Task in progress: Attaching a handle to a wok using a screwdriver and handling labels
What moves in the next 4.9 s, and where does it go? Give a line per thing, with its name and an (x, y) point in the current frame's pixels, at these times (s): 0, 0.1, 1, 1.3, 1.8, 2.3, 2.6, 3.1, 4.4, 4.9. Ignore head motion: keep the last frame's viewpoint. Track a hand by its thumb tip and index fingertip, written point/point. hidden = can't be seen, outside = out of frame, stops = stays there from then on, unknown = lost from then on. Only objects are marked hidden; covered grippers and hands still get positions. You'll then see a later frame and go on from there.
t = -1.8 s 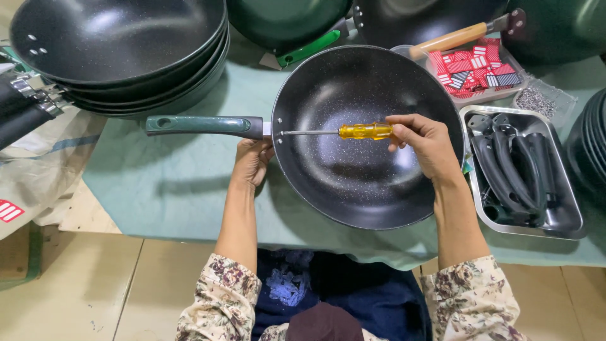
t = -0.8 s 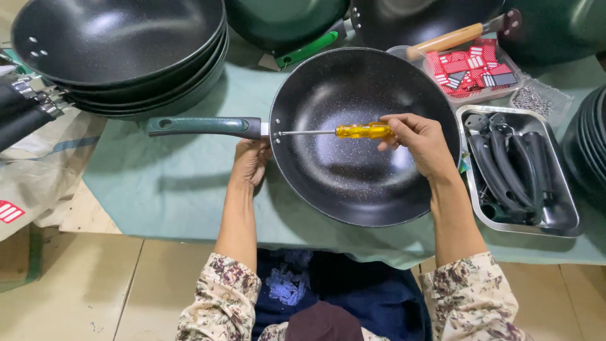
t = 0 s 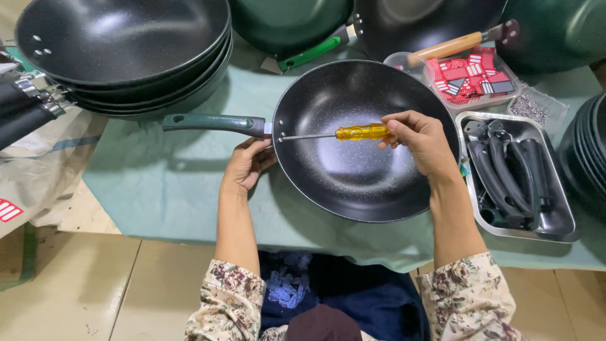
right hand: (387, 122)/(383, 118) (387, 122)/(383, 118) (386, 123)/(382, 118) (385, 135)/(380, 117) (384, 132)/(384, 117) (382, 136)/(382, 117) (385, 125)/(382, 119) (387, 126)/(385, 118) (383, 135)/(384, 118) (385, 127)/(386, 115)

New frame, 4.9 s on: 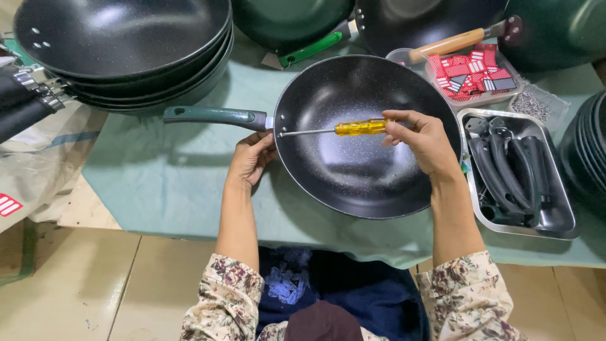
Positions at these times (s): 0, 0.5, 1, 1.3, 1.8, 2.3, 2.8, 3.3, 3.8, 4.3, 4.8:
right hand: (386, 125)/(386, 113) (385, 126)/(385, 112) (388, 124)/(386, 117) (384, 133)/(384, 114) (387, 125)/(387, 111) (389, 121)/(387, 115) (389, 127)/(387, 111) (388, 130)/(386, 120) (385, 137)/(381, 122) (384, 135)/(382, 122) (389, 126)/(382, 130)

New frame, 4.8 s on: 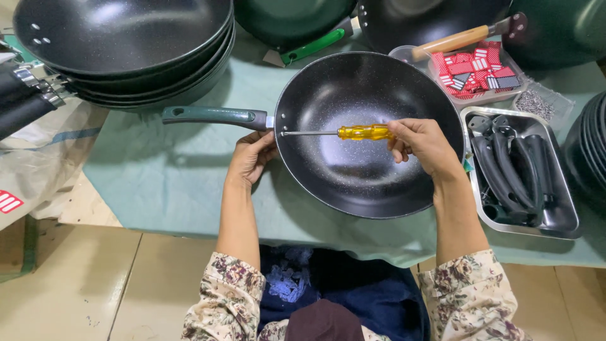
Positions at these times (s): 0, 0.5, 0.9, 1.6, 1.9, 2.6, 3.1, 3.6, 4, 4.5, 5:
right hand: (390, 125)/(384, 129) (387, 129)/(386, 114) (389, 121)/(385, 117) (389, 125)/(386, 117) (388, 122)/(384, 116) (390, 122)/(385, 117) (389, 128)/(387, 111) (389, 129)/(387, 114) (391, 122)/(388, 115) (390, 126)/(389, 109) (386, 125)/(386, 108)

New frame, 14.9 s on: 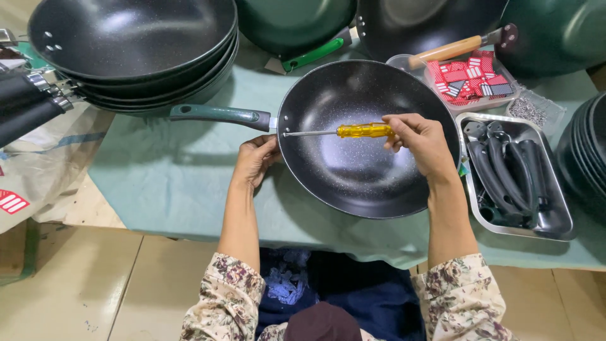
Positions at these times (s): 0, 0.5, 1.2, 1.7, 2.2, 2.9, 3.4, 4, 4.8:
yellow-handled screwdriver: (347, 131) (345, 130) (346, 130) (347, 130) (347, 129) (348, 129) (368, 123) (516, 240) (445, 193)
left hand: (282, 140)/(280, 138) (281, 139)/(279, 139) (282, 139)/(279, 137) (282, 139)/(279, 138) (281, 137)/(280, 136) (283, 137)/(280, 136) (261, 145)/(261, 140) (453, 239)/(463, 235) (447, 238)/(458, 223)
right hand: (391, 122)/(386, 117) (390, 124)/(387, 116) (388, 127)/(387, 116) (388, 123)/(385, 116) (387, 129)/(387, 114) (387, 126)/(386, 114) (413, 123)/(416, 111) (568, 290)/(580, 290) (438, 228)/(442, 224)

